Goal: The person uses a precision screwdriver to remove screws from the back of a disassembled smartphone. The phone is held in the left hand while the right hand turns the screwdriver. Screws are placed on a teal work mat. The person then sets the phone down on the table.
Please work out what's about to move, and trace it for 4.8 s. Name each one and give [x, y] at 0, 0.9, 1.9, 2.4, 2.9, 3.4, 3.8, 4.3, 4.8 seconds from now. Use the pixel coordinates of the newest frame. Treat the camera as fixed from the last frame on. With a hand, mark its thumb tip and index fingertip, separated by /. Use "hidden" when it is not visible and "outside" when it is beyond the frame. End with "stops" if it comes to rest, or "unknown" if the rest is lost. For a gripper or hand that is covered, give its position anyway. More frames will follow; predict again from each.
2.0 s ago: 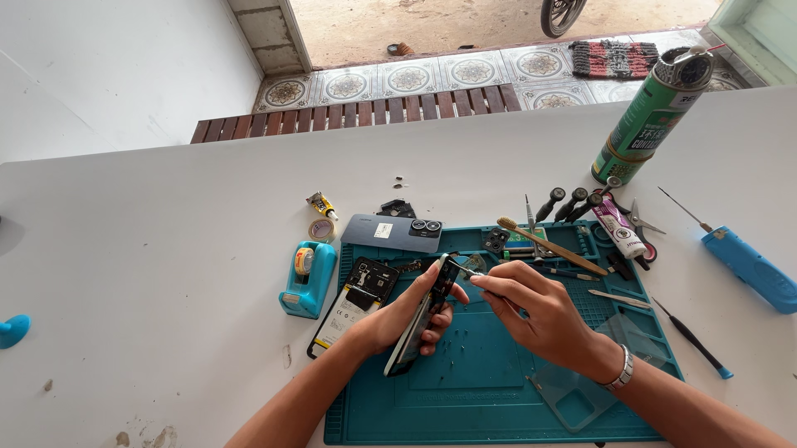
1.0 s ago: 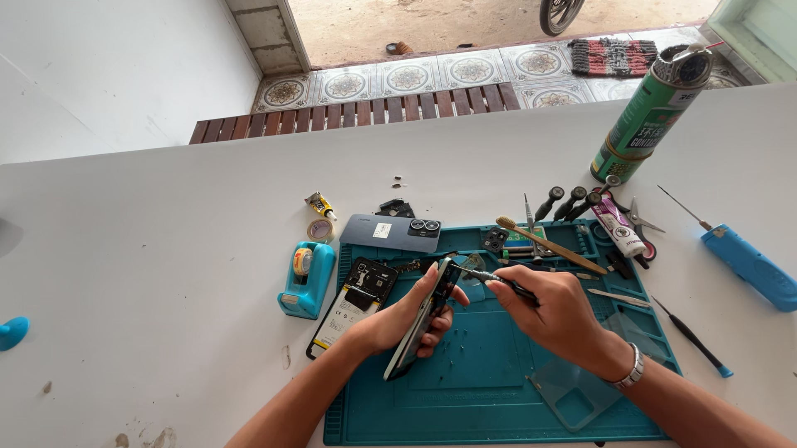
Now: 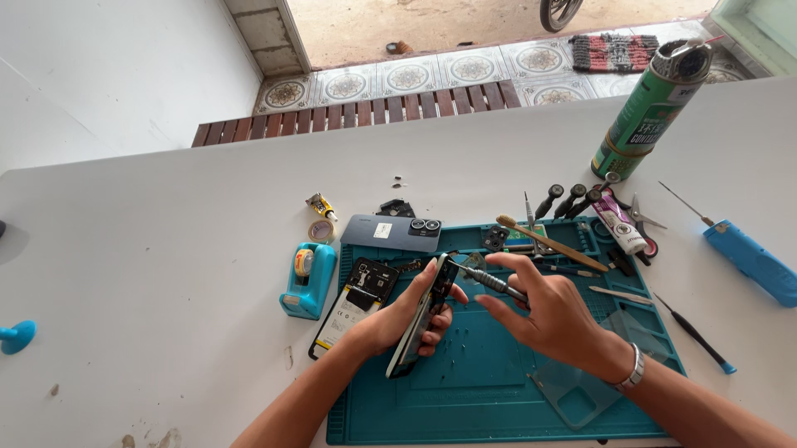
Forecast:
opened smartphone with exposed battery: [421, 316] [422, 315] [422, 316] [421, 314] [417, 307] [418, 312] [418, 311] [414, 302] [407, 294]
left hand: [429, 262]/[462, 306] [429, 261]/[461, 306] [430, 261]/[460, 306] [430, 260]/[460, 305] [419, 253]/[463, 300] [423, 259]/[471, 303] [421, 258]/[470, 301] [410, 249]/[464, 286] [402, 255]/[451, 258]
right hand: [487, 300]/[491, 258] [493, 292]/[494, 255] [493, 288]/[494, 254] [489, 295]/[499, 249] [490, 290]/[490, 279] [491, 290]/[488, 274] [490, 292]/[490, 282] [493, 294]/[492, 287] [490, 303]/[494, 293]

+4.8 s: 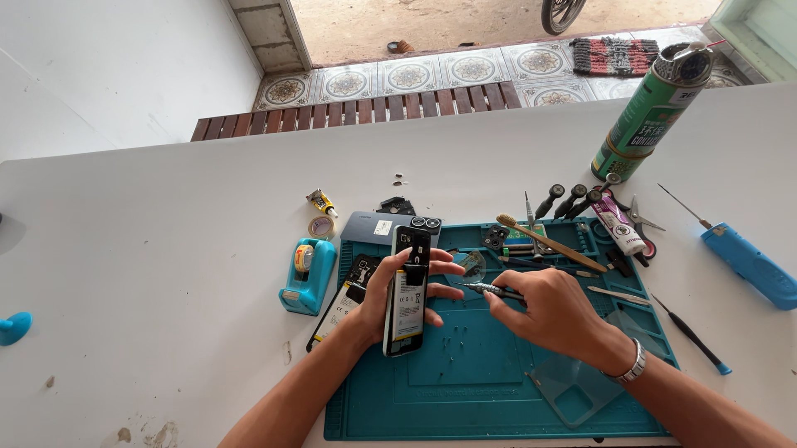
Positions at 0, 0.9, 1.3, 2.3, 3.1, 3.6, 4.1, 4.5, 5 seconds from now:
opened smartphone with exposed battery: [407, 291] [413, 302] [418, 308] [419, 311] [420, 313] [421, 316] [421, 315] stops
left hand: [402, 252]/[451, 256] [417, 259]/[466, 275] [413, 256]/[473, 285] [421, 261]/[469, 300] [424, 264]/[468, 302] [415, 273]/[463, 299] [427, 265]/[465, 300] [423, 263]/[465, 298] [424, 258]/[464, 295]
right hand: [490, 301]/[493, 291] [491, 301]/[487, 281] [482, 303]/[476, 276] [484, 302]/[480, 287] [482, 307]/[478, 284] [483, 307]/[483, 296] [494, 297]/[486, 280] [487, 297]/[498, 254] [481, 309]/[493, 261]

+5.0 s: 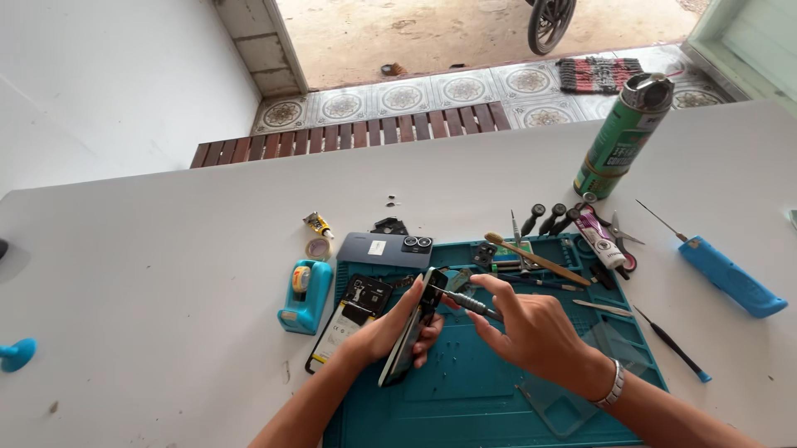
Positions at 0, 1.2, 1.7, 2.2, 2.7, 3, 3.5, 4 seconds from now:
right hand: [469, 324]/[480, 278] [469, 315]/[478, 300] [466, 329]/[471, 286] [476, 313]/[475, 295] [474, 314]/[469, 295] [474, 311]/[472, 292] [474, 312]/[473, 298] [476, 312]/[474, 299]

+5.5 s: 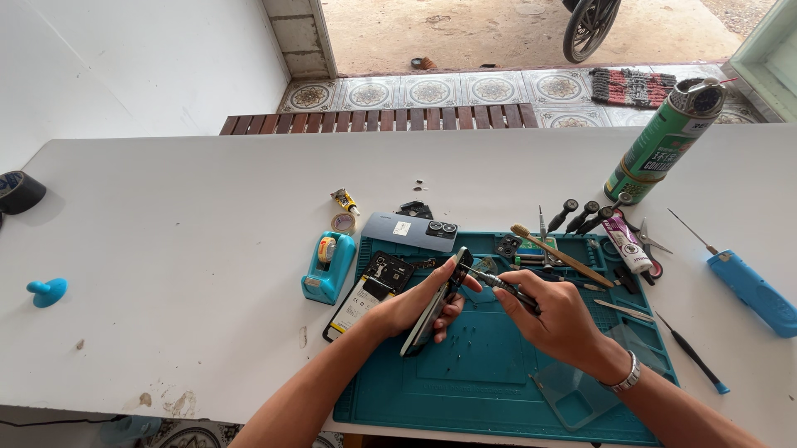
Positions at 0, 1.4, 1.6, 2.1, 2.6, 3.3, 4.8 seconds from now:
opened smartphone with exposed battery: [436, 302] [435, 304] [436, 304] [436, 305] [436, 305] [432, 299] [418, 280]
left hand: [446, 258]/[478, 293] [445, 259]/[479, 295] [446, 258]/[480, 295] [448, 260]/[479, 294] [448, 260]/[476, 293] [438, 254]/[476, 286] [410, 233]/[466, 257]
right hand: [498, 298]/[499, 285] [498, 299]/[497, 283] [499, 300]/[498, 282] [503, 295]/[498, 280] [498, 302]/[505, 268] [500, 299]/[502, 284] [499, 309]/[504, 296]

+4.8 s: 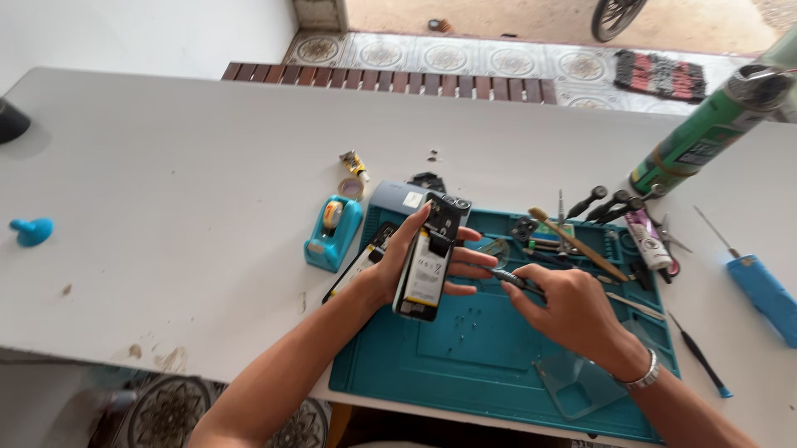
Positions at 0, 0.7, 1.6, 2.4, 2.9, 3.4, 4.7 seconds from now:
dark gray precision screwdriver: [516, 281] [519, 283] [488, 309] stops
left hand: [425, 205]/[480, 237] [431, 207]/[477, 248] [391, 198]/[467, 201] [394, 204]/[470, 215] [423, 222]/[466, 235] stops
right hand: [510, 293]/[515, 280] [513, 295]/[519, 283] [485, 323]/[483, 304] [484, 327]/[485, 311] [479, 325]/[480, 307] [479, 334]/[490, 308] [484, 330]/[479, 288]

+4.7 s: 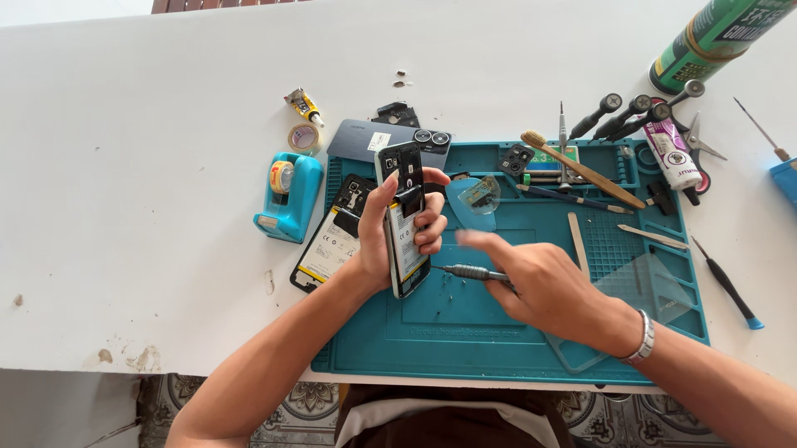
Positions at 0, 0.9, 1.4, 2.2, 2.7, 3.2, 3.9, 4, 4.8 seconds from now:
opened smartphone with exposed battery: [403, 220] [395, 221] [383, 215] [380, 204] [378, 198] [383, 203] [386, 204] [390, 204] [398, 207]
dark gray precision screwdriver: [474, 273] [506, 248] [509, 234] [493, 246] [491, 257] [483, 262] stops
left hand: [387, 175]/[445, 185] [350, 181]/[457, 159] [323, 170]/[441, 150] [327, 160]/[426, 152] [318, 160]/[421, 137] [326, 165]/[425, 155] [333, 169]/[429, 159] [338, 169]/[431, 160] [355, 167]/[438, 166]
right hand: [474, 290]/[465, 242] [490, 258]/[496, 243] [497, 245]/[503, 227] [492, 262]/[487, 248] [502, 266]/[491, 244] [491, 281]/[480, 255] [486, 282]/[479, 256] [485, 279]/[481, 256] [469, 277]/[479, 254]

